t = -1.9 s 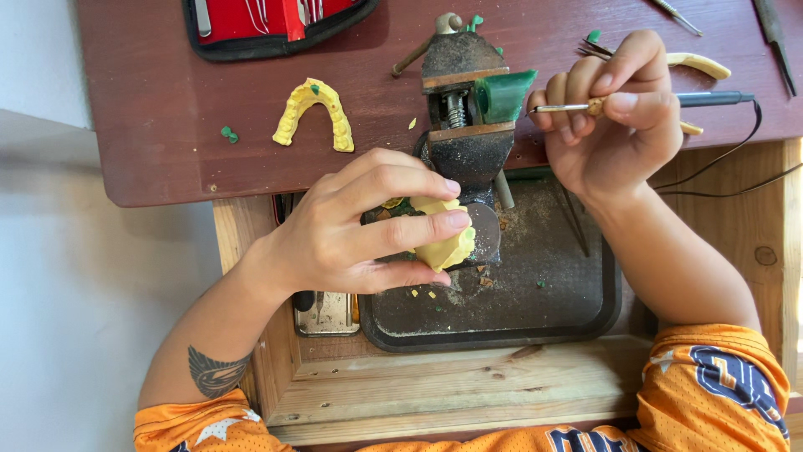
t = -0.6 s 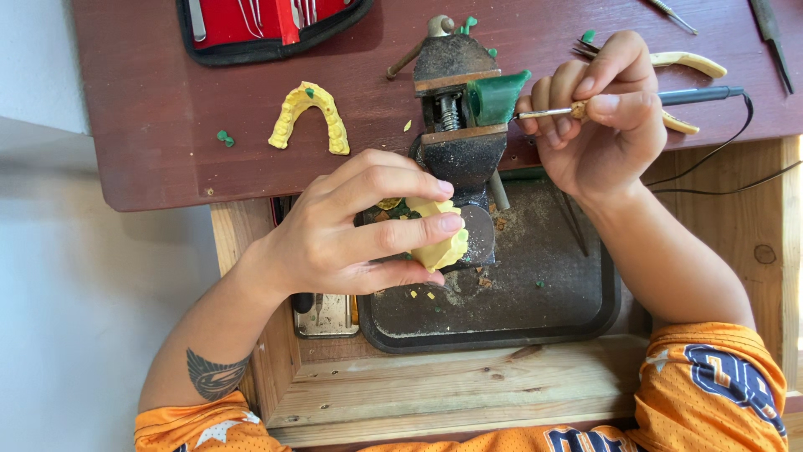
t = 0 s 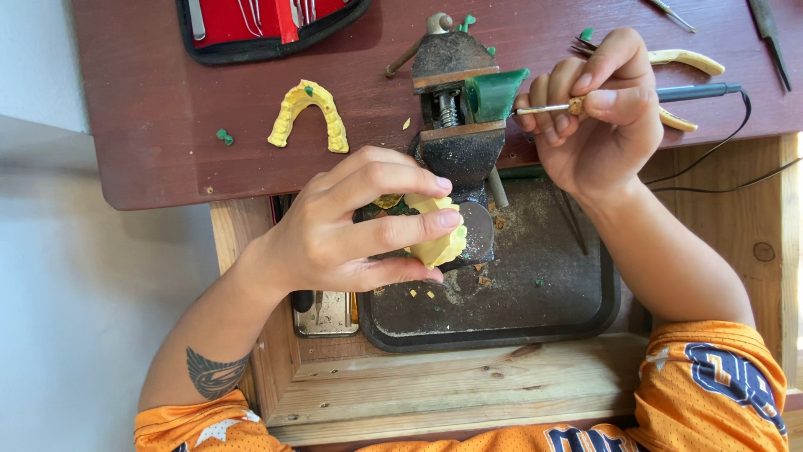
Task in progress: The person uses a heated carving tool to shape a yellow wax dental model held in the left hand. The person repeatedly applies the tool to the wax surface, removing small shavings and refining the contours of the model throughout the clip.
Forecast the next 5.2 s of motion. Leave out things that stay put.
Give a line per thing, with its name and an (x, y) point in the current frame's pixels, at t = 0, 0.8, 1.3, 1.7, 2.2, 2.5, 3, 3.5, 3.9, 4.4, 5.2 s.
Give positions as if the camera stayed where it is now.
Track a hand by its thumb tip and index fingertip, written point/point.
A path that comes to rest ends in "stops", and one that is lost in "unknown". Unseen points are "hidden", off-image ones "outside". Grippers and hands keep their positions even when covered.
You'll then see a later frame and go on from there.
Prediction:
corded heated carving pen: (637, 99) (637, 98) (619, 207) (615, 209) (612, 213) (613, 213) (612, 213) (608, 218) (608, 218) (608, 214) (608, 212)
left hand: (438, 272)/(451, 222) (440, 274)/(449, 222) (440, 262)/(430, 228) (439, 260)/(433, 227) (437, 258)/(435, 226) (439, 258)/(433, 227) (438, 257)/(433, 227) (438, 255)/(433, 237) stops
right hand: (588, 102)/(589, 89) (589, 102)/(588, 90) (553, 229)/(555, 212) (551, 231)/(551, 212) (547, 235)/(547, 216) (546, 234)/(550, 215) (548, 231)/(553, 214) (556, 234)/(556, 218) (549, 234)/(553, 217) (553, 229)/(555, 212) (552, 226)/(554, 209)

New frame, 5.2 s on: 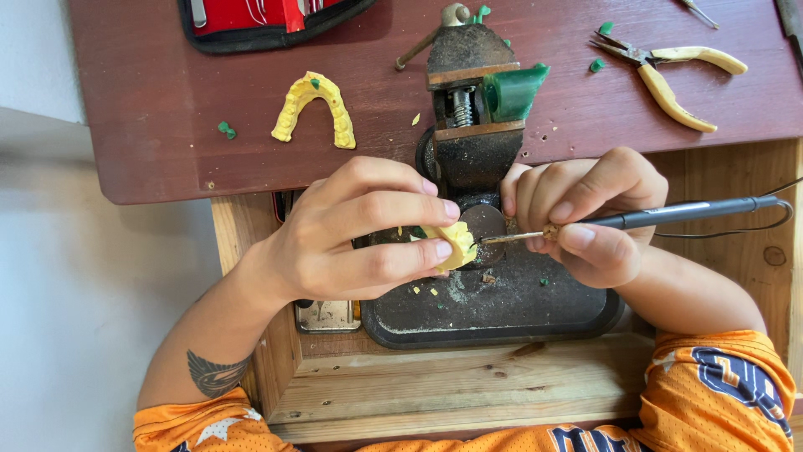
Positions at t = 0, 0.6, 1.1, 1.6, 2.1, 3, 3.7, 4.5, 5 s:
corded heated carving pen: (631, 220) (631, 225) (631, 225) (631, 225) (630, 224) (634, 221) (636, 205) stops
left hand: (449, 259)/(441, 247) (449, 259)/(444, 242) (449, 262)/(444, 242) (450, 262)/(444, 243) (450, 265)/(444, 243) (452, 263)/(446, 236) (449, 277)/(447, 232) stops
right hand: (571, 233)/(572, 214) (565, 242)/(569, 221) (568, 243)/(570, 222) (565, 239)/(570, 222) (566, 239)/(569, 221) (573, 239)/(574, 220) (566, 226)/(572, 207) (560, 226)/(565, 207) (562, 218)/(564, 204)

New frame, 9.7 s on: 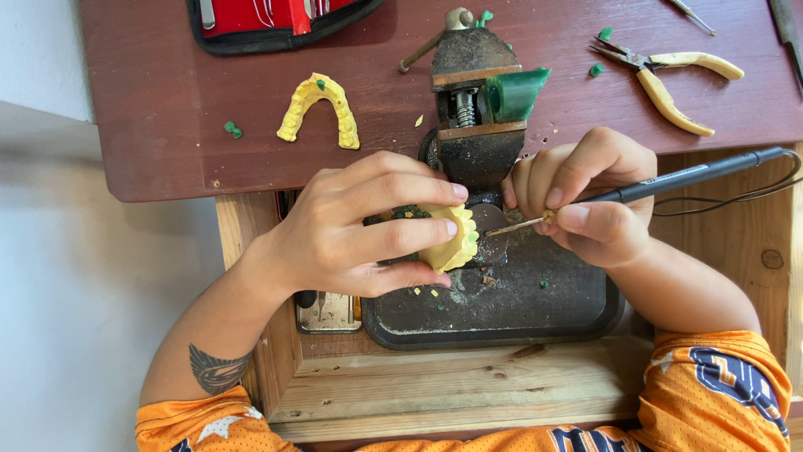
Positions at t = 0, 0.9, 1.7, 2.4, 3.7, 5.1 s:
corded heated carving pen: (635, 192) (660, 111) (657, 106) (657, 103) (655, 103) (645, 225)
right hand: (565, 214)/(563, 199) (626, 105)/(622, 94) (623, 96)/(618, 89) (619, 93)/(618, 88) (619, 93)/(614, 89) (572, 240)/(574, 224)

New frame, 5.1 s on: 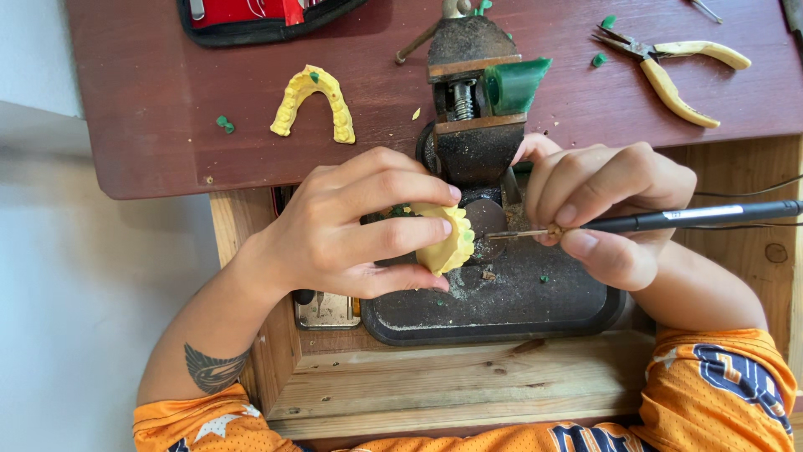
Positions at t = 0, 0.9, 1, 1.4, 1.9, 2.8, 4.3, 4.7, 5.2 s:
corded heated carving pen: (647, 221) (638, 224) (638, 225) (639, 225) (642, 213) (643, 207) (646, 204) (645, 204) (634, 178)
right hand: (572, 236)/(574, 220) (557, 240)/(561, 225) (558, 242)/(560, 226) (560, 241)/(562, 225) (561, 229)/(566, 215) (562, 224)/(566, 213) (558, 220)/(560, 209) (562, 221)/(562, 210) (574, 222)/(566, 202)

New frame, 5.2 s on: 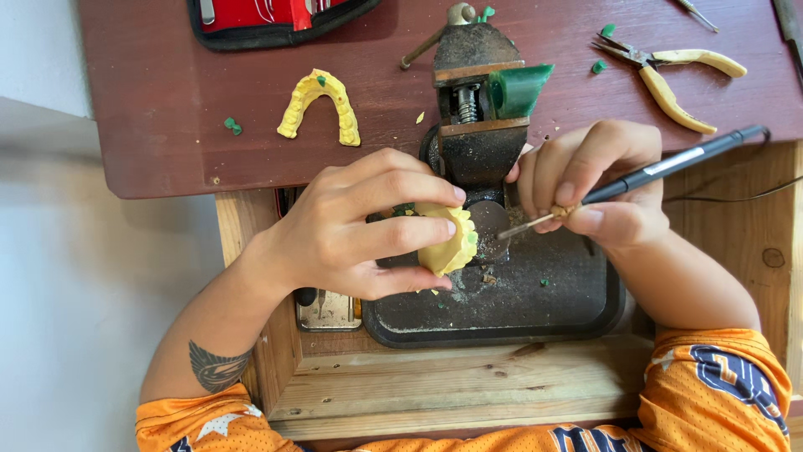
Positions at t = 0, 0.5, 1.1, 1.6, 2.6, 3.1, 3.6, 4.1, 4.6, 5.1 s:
yellow dental model with solid base: (452, 241) (434, 242) (428, 216) (433, 217) (438, 228) (441, 228) (434, 229) stops
corded heated carving pen: (635, 180) (633, 170) (663, 101) (658, 100) (658, 98) (660, 97) (659, 98) (639, 205) (627, 212) (625, 213)
left hand: (456, 280)/(444, 232) (414, 275)/(427, 240) (394, 246)/(426, 213) (399, 248)/(422, 209) (421, 258)/(461, 213) (416, 263)/(433, 226) (410, 261)/(425, 233) (403, 259)/(420, 235) stops
right hand: (576, 222)/(568, 204) (598, 213)/(587, 190) (623, 110)/(627, 89) (613, 109)/(620, 87) (615, 105)/(620, 87) (614, 105)/(619, 88) (614, 105)/(619, 88) (575, 238)/(578, 210) (554, 239)/(559, 215) (549, 240)/(556, 214)

